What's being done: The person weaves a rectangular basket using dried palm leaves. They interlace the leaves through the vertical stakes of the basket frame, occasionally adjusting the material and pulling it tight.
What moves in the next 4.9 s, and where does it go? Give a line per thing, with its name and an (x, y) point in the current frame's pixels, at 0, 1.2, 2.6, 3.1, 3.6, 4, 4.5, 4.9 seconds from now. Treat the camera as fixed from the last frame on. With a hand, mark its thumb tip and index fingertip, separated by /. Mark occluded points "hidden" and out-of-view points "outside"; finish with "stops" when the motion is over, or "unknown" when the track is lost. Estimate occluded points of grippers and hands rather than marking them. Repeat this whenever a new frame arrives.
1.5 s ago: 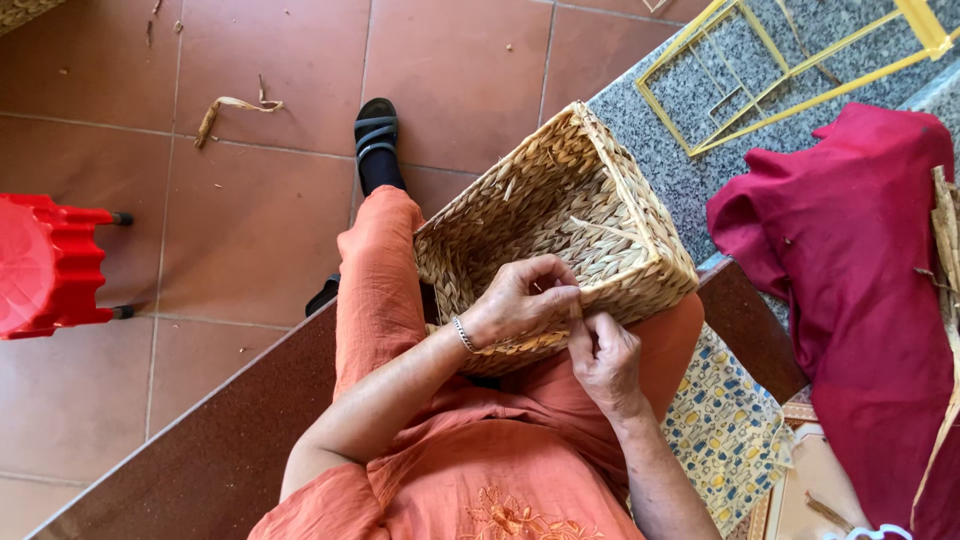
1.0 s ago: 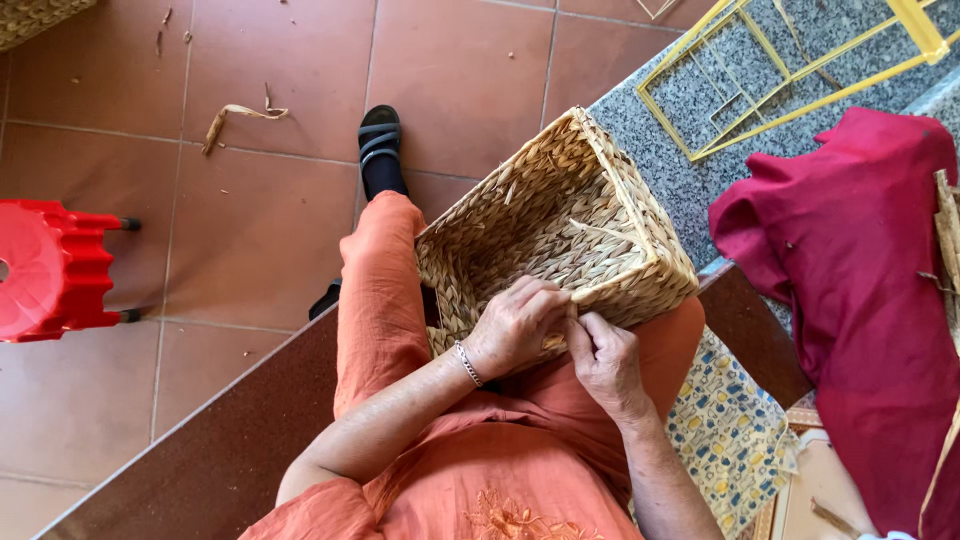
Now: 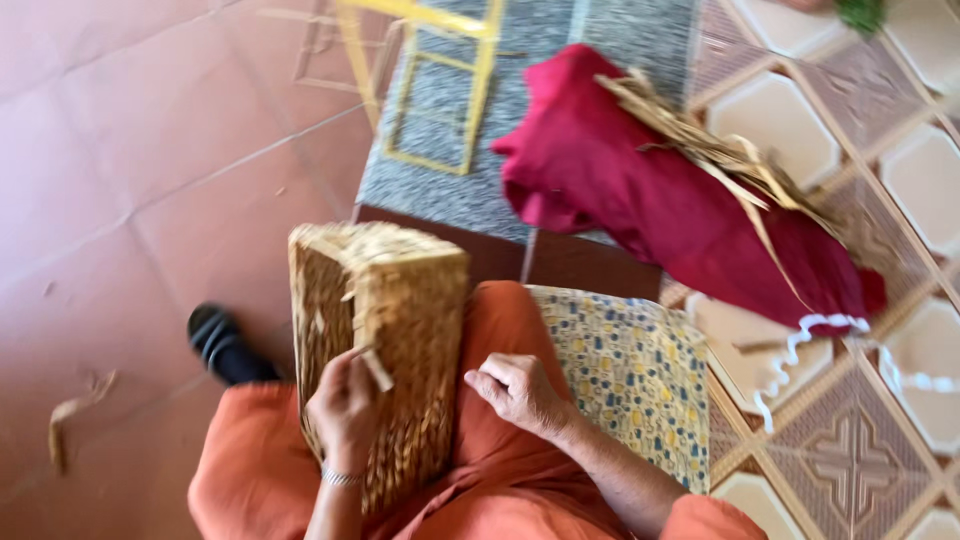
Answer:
woven rectangular basket: (378, 353) (388, 331) (391, 361) (397, 363) (400, 363) (397, 352) (415, 350) (415, 350)
crimson cloth: (660, 195) (691, 207) (740, 149) (737, 202) stops
small tied bundle of dried leaves: hidden hidden (603, 216) (603, 216) (602, 238) (598, 240) (594, 228) (588, 280)
left hand: (361, 362)/(362, 354) (355, 330)/(356, 324) (355, 326)/(355, 326) (360, 335)/(361, 331) (370, 334)/(367, 323) (441, 297)/(441, 276) (528, 245)/(495, 208) (517, 271)/(485, 251)
right hand: (470, 376)/(491, 385) (689, 159)/(712, 127) (846, 112)/(841, 121) (594, 222)/(601, 198) (614, 227)/(607, 213) (622, 232)/(615, 220) (614, 236)/(619, 222) (563, 310)/(574, 289)

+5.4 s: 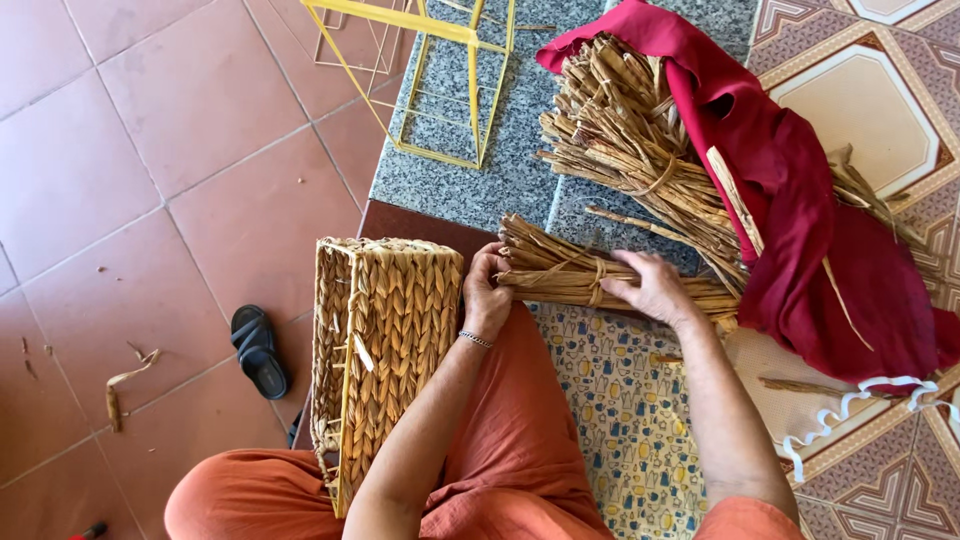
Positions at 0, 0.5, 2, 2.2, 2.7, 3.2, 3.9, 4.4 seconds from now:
small tied bundle of dried leaves: (607, 278) (610, 243) (609, 240) (610, 247) (624, 264) stops
long dried leaf strand: hidden hidden (431, 226) (347, 253) (380, 334) (409, 336) (465, 347) (440, 362)
left hand: (510, 278)/(507, 269) (522, 267)/(515, 262) (333, 222)/(338, 220) (181, 291)/(193, 283) (192, 429)/(202, 413) (200, 456)/(212, 453) (194, 466)/(158, 472) (433, 374)/(435, 367)
right hand: (604, 289)/(615, 261) (634, 260)/(649, 250) (635, 257)/(652, 252) (626, 250)/(654, 247) (450, 339)/(415, 347) (502, 287)/(500, 296) (569, 294)/(569, 296) (474, 369)/(468, 366)

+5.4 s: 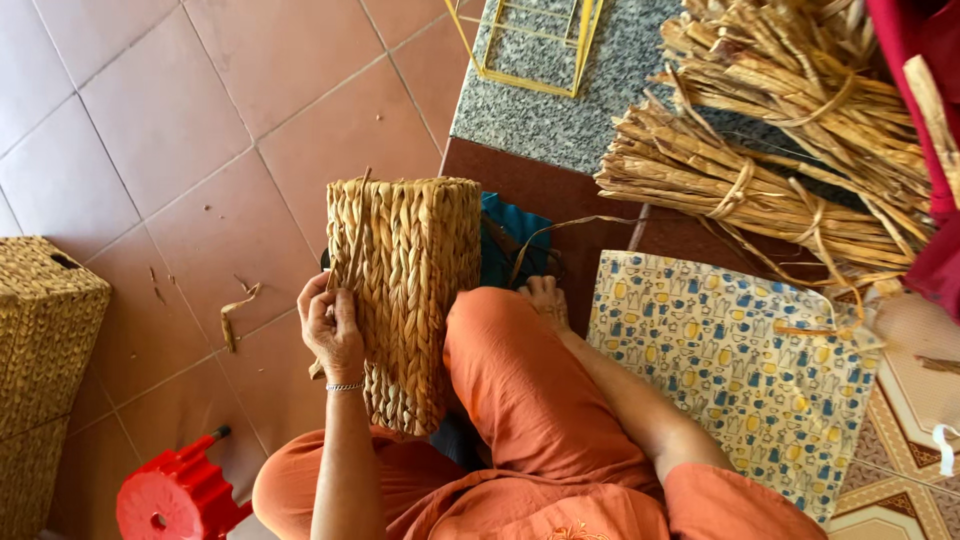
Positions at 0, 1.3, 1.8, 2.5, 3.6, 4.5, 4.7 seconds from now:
woven rectangular basket: (402, 297) (445, 308) (431, 322) (452, 333) stops
long dried leaf strand: (354, 262) (421, 239) (405, 233) (423, 267) (475, 284) (460, 289) (456, 287)
black scissors: hidden (715, 384) (718, 375) (777, 413) stops
long flat dried leaf strand: hidden hidden hidden (820, 218) (845, 226) (767, 227) (705, 215)
left hand: (344, 293)/(347, 300) (404, 302)/(415, 298) (394, 299)/(393, 296) (403, 337)/(404, 332) (445, 343)/(442, 337) (426, 357)/(424, 350) (425, 354)/(423, 347)
right hand: (516, 302)/(516, 291) (671, 362)/(692, 331) (716, 344)/(721, 344) (790, 243)/(795, 242) (886, 231)/(912, 245) (644, 209)/(634, 217) (611, 208)/(601, 219)

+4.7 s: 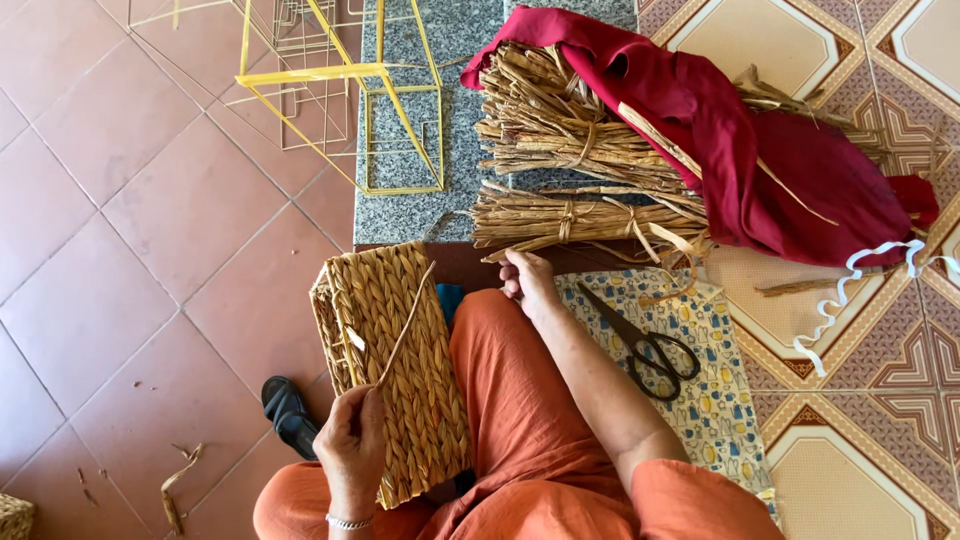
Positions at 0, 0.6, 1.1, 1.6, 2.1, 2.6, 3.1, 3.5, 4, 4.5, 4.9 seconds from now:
small tied bundle of dried leaves: (582, 222) (574, 242) (579, 246) (589, 231) (594, 216) (579, 215) stops
long dried leaf strand: (398, 345) (424, 376) (402, 368) (305, 377) (213, 411) (266, 429) (453, 296) (606, 193) (606, 193) hidden hidden
long flat dried leaf strand: (578, 235) (563, 255) (543, 264) (449, 298) (370, 327) (422, 356) (440, 389) (567, 314) (508, 315) (423, 370) (408, 391)
left hand: (373, 396)/(371, 391) (492, 292)/(481, 284) (457, 299)/(453, 308) (329, 365)/(324, 363) (233, 444)/(237, 443) (270, 471)/(264, 462) (544, 310)/(548, 297) (672, 424)/(670, 404) (380, 346)/(386, 322) (399, 374)/(368, 351) (403, 396)/(378, 373)
right hand: (509, 251)/(505, 262) (495, 280)/(492, 297) (557, 240)/(556, 249) (584, 221)/(584, 229) (588, 220)/(577, 232) (473, 298)/(463, 304) (537, 337)/(525, 339) (598, 313)/(585, 306) (587, 288)/(571, 284) (467, 366)/(465, 364) (407, 383)/(403, 378)

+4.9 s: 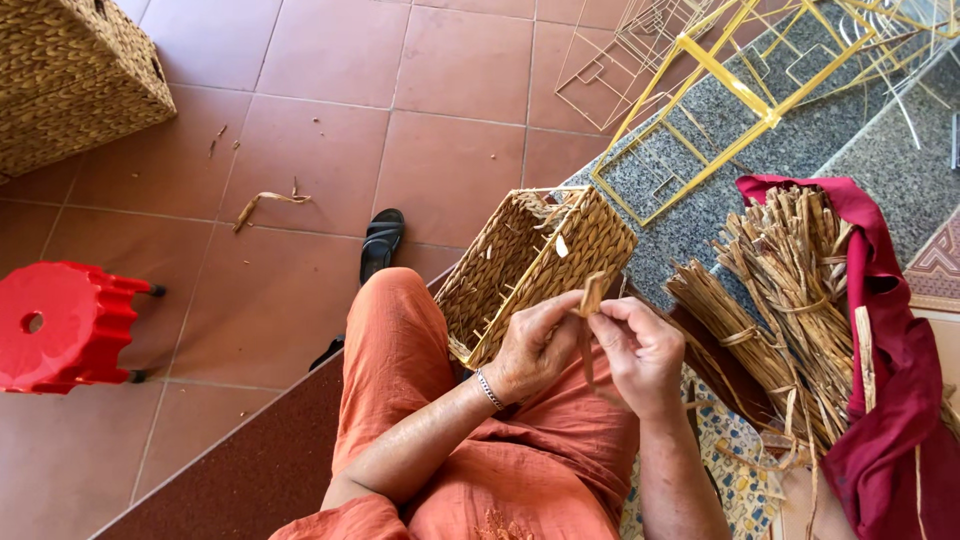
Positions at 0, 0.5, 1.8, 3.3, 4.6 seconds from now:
long flat dried leaf strand: (588, 322) (599, 343) (593, 373) (592, 342) (523, 339)
left hand: (576, 321)/(588, 290) (586, 319)/(590, 311) (590, 332)/(593, 325) (538, 272)/(541, 275) (325, 275)/(288, 250)
right hand: (593, 317)/(594, 311) (606, 328)/(600, 326) (612, 334)/(608, 344) (636, 324)/(625, 326) unknown

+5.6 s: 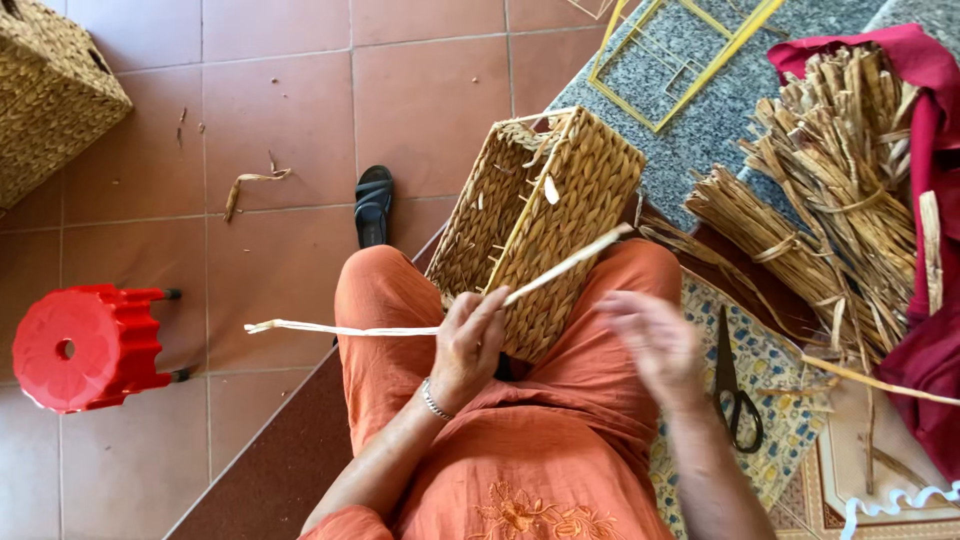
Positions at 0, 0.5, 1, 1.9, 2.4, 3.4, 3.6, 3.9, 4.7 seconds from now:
woven rectangular basket: (535, 228) (535, 228) (535, 228) (535, 228) (535, 228) (535, 228) (537, 241) (536, 254) (540, 256)
long flat dried leaf strand: (458, 322) (525, 334) (724, 289) (676, 219) (702, 222) (839, 248) (878, 256) (714, 250) (670, 277)
left hand: (498, 313)/(504, 287) (527, 339)/(528, 332) (543, 351)/(551, 351) (540, 339)/(547, 338) (523, 361)/(532, 361) (543, 295)/(544, 272) (555, 239)/(542, 188) (540, 196)/(536, 192) (532, 217)/(545, 214)
right hand: (631, 322)/(627, 305) (643, 278)/(626, 285) (933, 205)/(899, 202) (635, 253)/(617, 245) (725, 204)/(709, 193) unknown

